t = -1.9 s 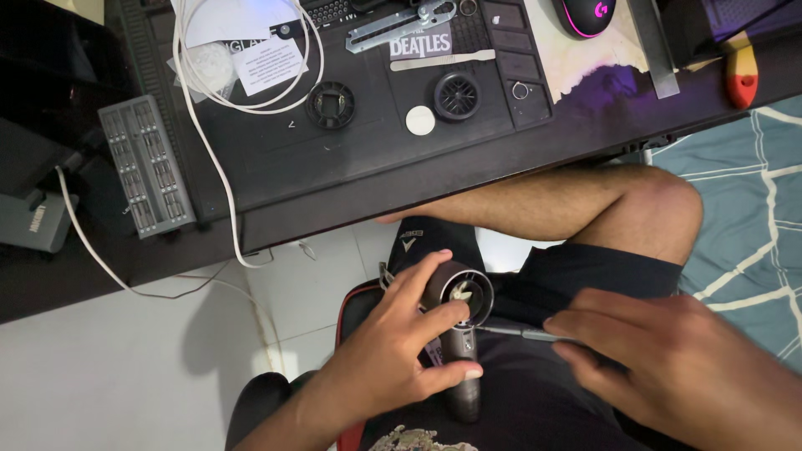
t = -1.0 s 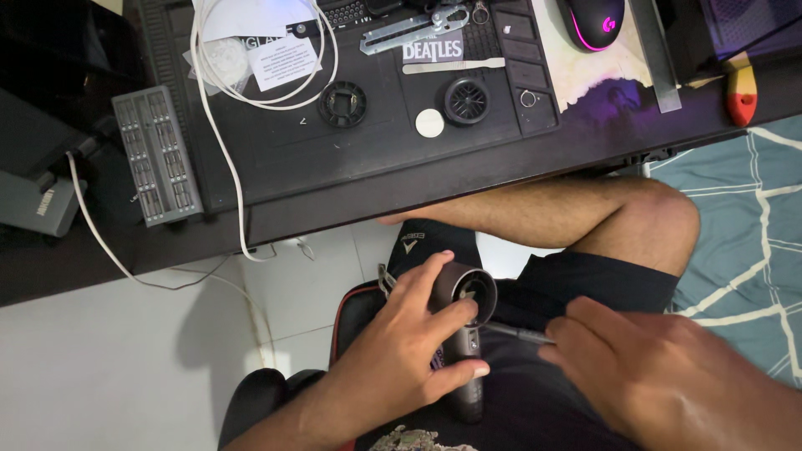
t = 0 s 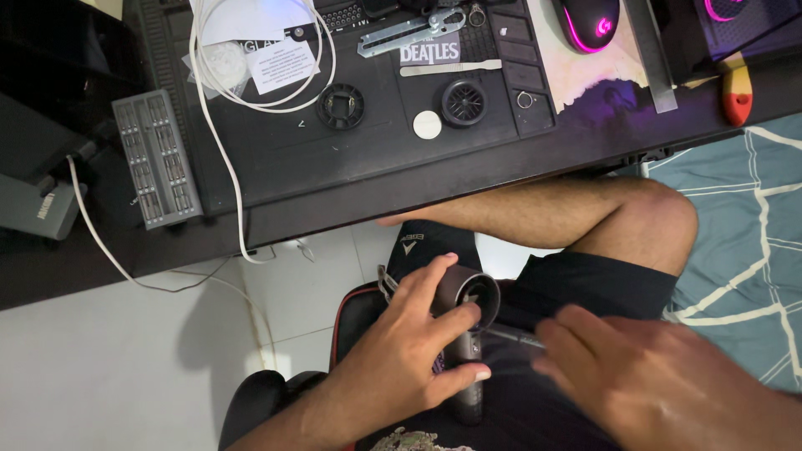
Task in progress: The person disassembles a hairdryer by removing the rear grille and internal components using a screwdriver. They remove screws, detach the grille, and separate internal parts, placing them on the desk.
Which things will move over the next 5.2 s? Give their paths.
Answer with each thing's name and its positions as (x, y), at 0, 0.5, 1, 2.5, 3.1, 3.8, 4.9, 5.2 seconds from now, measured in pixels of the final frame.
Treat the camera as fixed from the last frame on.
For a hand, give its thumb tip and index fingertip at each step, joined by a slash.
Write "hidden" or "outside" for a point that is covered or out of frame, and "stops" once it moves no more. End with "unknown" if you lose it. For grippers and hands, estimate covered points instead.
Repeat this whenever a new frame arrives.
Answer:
dark grey handheld fan (hairdryer-like) body: (465, 336) (477, 380) (514, 382) (535, 307) (510, 297) (482, 254) (525, 218) (534, 214)
grey precision screwdriver: (530, 340) (535, 377) (569, 376) (577, 304) (555, 294) (581, 190) (548, 144) (576, 157)
left hand: (484, 385)/(477, 320) (484, 445)/(476, 374) (538, 438)/(528, 363) (558, 357)/(546, 288) (532, 346)/(521, 277) (499, 297)/(491, 224) (525, 221)/(500, 148) (538, 219)/(508, 144)
right hand: (561, 384)/(565, 349) (597, 449)/(566, 387) outside/(619, 392) (631, 341)/(614, 310) (606, 324)/(601, 300) (586, 217)/(574, 195) (574, 166)/(520, 156) (559, 199)/(539, 158)

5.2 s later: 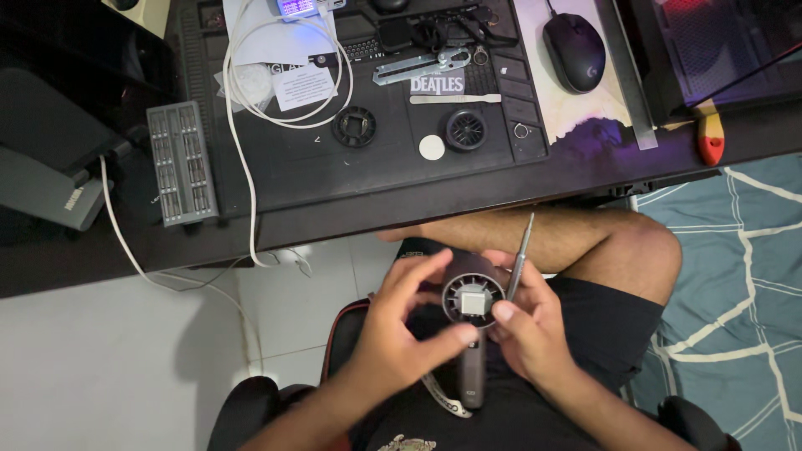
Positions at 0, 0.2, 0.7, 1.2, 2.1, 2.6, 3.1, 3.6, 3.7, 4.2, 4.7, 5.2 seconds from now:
dark grey handheld fan (hairdryer-like) body: (472, 321) (469, 329) (469, 333) (468, 317) (404, 304) (403, 300) (404, 297) (399, 288) (400, 286) (400, 280) (404, 283) (389, 246)
grey precision screwdriver: (519, 263) (509, 264) (511, 263) (521, 254) (498, 315) (496, 309) (503, 305) (489, 291) (485, 285) (482, 279) (495, 284) (536, 199)
left hand: (470, 334)/(449, 256) (464, 318)/(449, 258) (464, 322)/(450, 266) (483, 350)/(448, 262) (374, 261)/(438, 279) (365, 264)/(431, 271) (361, 265)/(427, 263) (356, 258)/(417, 250) (354, 259)/(417, 248) (357, 254)/(413, 240) (365, 258)/(420, 250) (366, 250)/(386, 196)
right hand: (499, 306)/(488, 257) (492, 307)/(479, 258) (487, 315)/(481, 265) (480, 301)/(490, 257) (533, 344)/(520, 306) (526, 341)/(518, 308) (509, 334)/(506, 303) (498, 313)/(505, 288) (497, 302)/(503, 282) (495, 290)/(495, 273) (496, 294)/(486, 276) (544, 226)/(533, 205)

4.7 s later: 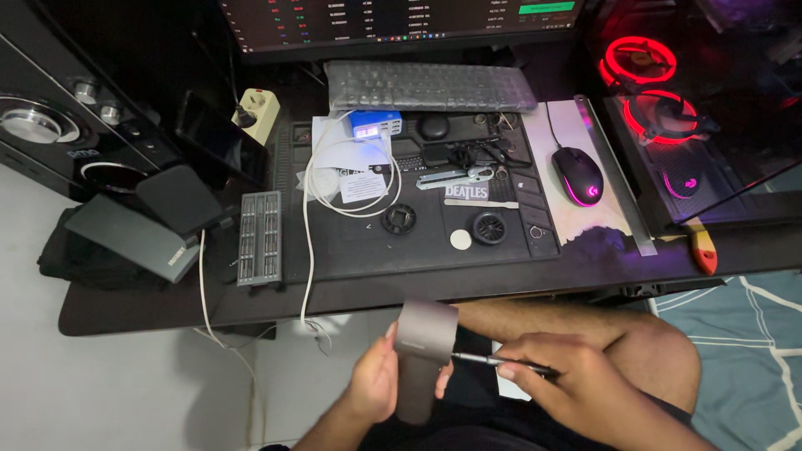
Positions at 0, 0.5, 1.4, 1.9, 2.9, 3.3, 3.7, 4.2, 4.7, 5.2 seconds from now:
dark grey handheld fan (hairdryer-like) body: (422, 355) (413, 319) (449, 320) (410, 306) (351, 280) (355, 263) (353, 261) (364, 254) stops
grey precision screwdriver: (504, 362) (533, 291) (520, 265) (519, 259) (491, 244) (437, 176) (400, 164) (376, 167) stops
black ring grille with square opening: (397, 218) (397, 218) (397, 218) (397, 218) (397, 218) (397, 218) (397, 218) (396, 203) (406, 203) (410, 209)
left hand: (391, 329)/(438, 327) (394, 320)/(414, 276) (463, 337)/(450, 295) (423, 313)/(417, 296) (374, 280)/(372, 270) (378, 262)/(378, 253) (376, 263)/(378, 254) (384, 260)/(381, 255) stops
right hand: (505, 373)/(496, 356) (548, 315)/(539, 296) (499, 308)/(502, 271) (514, 302)/(512, 280) (502, 285)/(503, 269) (470, 229)/(468, 209) (428, 207)/(430, 187) (401, 218)/(403, 188) (400, 222)/(409, 182) (407, 233)/(425, 178)

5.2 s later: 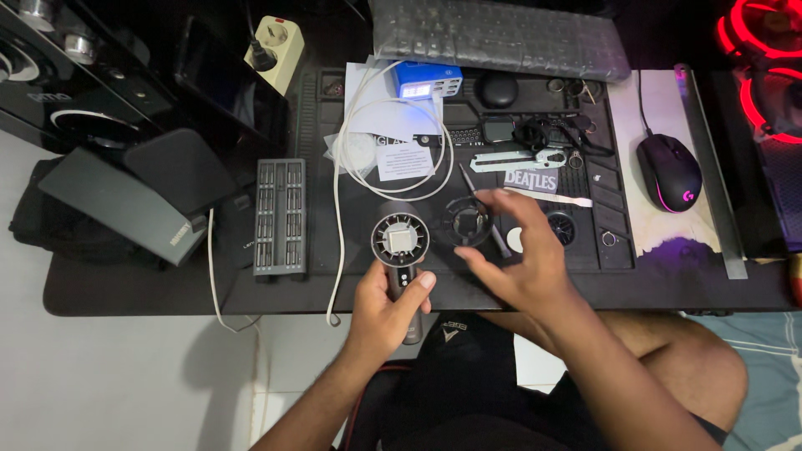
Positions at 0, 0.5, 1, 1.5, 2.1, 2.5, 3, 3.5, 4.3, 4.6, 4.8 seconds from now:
black ring grille with square opening: (466, 222) (456, 239) (412, 243) (408, 245) (407, 242) (404, 243) (406, 244) (412, 254) (450, 249) stops
right hand: (459, 250)/(500, 192) (448, 270)/(495, 208) (408, 279)/(437, 210) (404, 278)/(429, 213) (406, 274)/(420, 211) (402, 277)/(412, 214) (399, 273)/(409, 212) (403, 290)/(404, 218) (445, 286)/(455, 215) (452, 282)/(458, 213) (451, 281)/(457, 212)

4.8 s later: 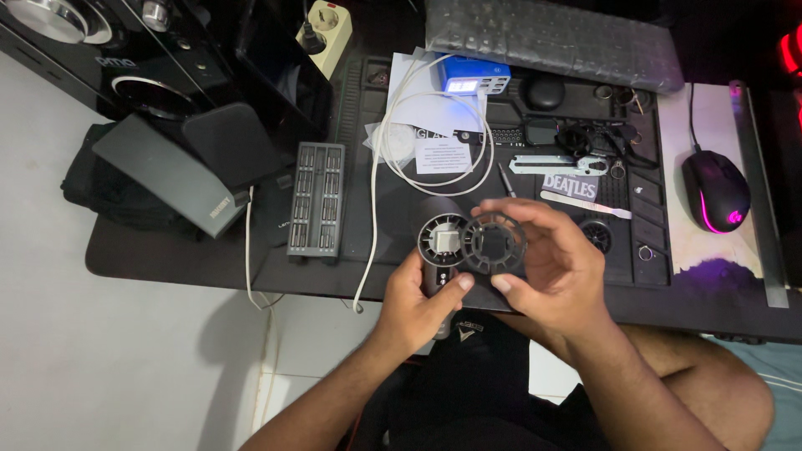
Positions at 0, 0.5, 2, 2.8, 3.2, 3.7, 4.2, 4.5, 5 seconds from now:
dark grey handheld fan (hairdryer-like) body: (442, 263) (442, 261) (448, 220) (431, 227) (426, 233) (421, 239) (420, 242) (429, 235) (439, 220)
black ring grille with square opening: (493, 244) (490, 238) (488, 239) (479, 253) (483, 271) (482, 278) (483, 263) (482, 249) (481, 238)
left hand: (470, 279)/(459, 262) (467, 279)/(460, 256) (477, 238)/(456, 215) (468, 247)/(459, 237) (468, 251)/(460, 233) (465, 262)/(454, 236) (471, 259)/(470, 254) (480, 254)/(477, 253) (482, 239)/(468, 229)
right hand: (493, 279)/(506, 209) (478, 274)/(498, 200) (495, 256)/(486, 229) (485, 288)/(488, 239) (484, 307)/(497, 248) (481, 312)/(508, 252) (489, 294)/(492, 249) (493, 275)/(487, 246) (494, 262)/(487, 233)

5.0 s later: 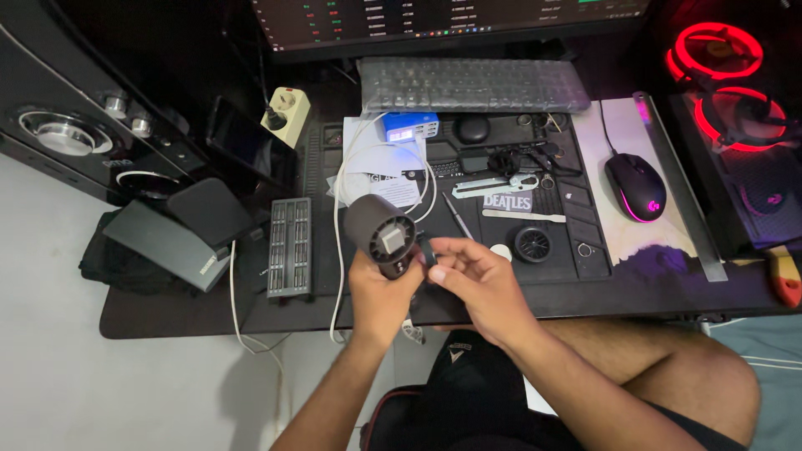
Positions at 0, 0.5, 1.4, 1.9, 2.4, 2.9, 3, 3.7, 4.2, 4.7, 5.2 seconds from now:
dark grey handheld fan (hairdryer-like) body: (385, 242) (394, 237) (386, 235) (384, 243) (392, 242) (388, 245) (388, 246) (393, 250) (392, 257) (368, 254) (362, 260)
black ring grille with square opening: (426, 253) (430, 251) (439, 243) (443, 240) (441, 242) (437, 242) (437, 243) (432, 252) (438, 247) (413, 248) (413, 248)
left hand: (424, 254)/(410, 246) (424, 253)/(409, 236) (423, 251)/(402, 230) (427, 260)/(409, 244) (434, 258)/(413, 246) (429, 259)/(413, 249) (430, 259)/(414, 249) (432, 270)/(422, 252) (427, 265)/(424, 252) (404, 257)/(397, 245) (402, 263)/(398, 249)
right hand: (438, 272)/(432, 249) (440, 267)/(428, 245) (462, 246)/(435, 244) (444, 251)/(446, 235) (444, 257)/(446, 246) (444, 263)/(445, 255) (444, 264)/(446, 256) (442, 271)/(443, 264) (453, 249)/(447, 231) (508, 213)/(510, 200) (464, 233)/(477, 234)

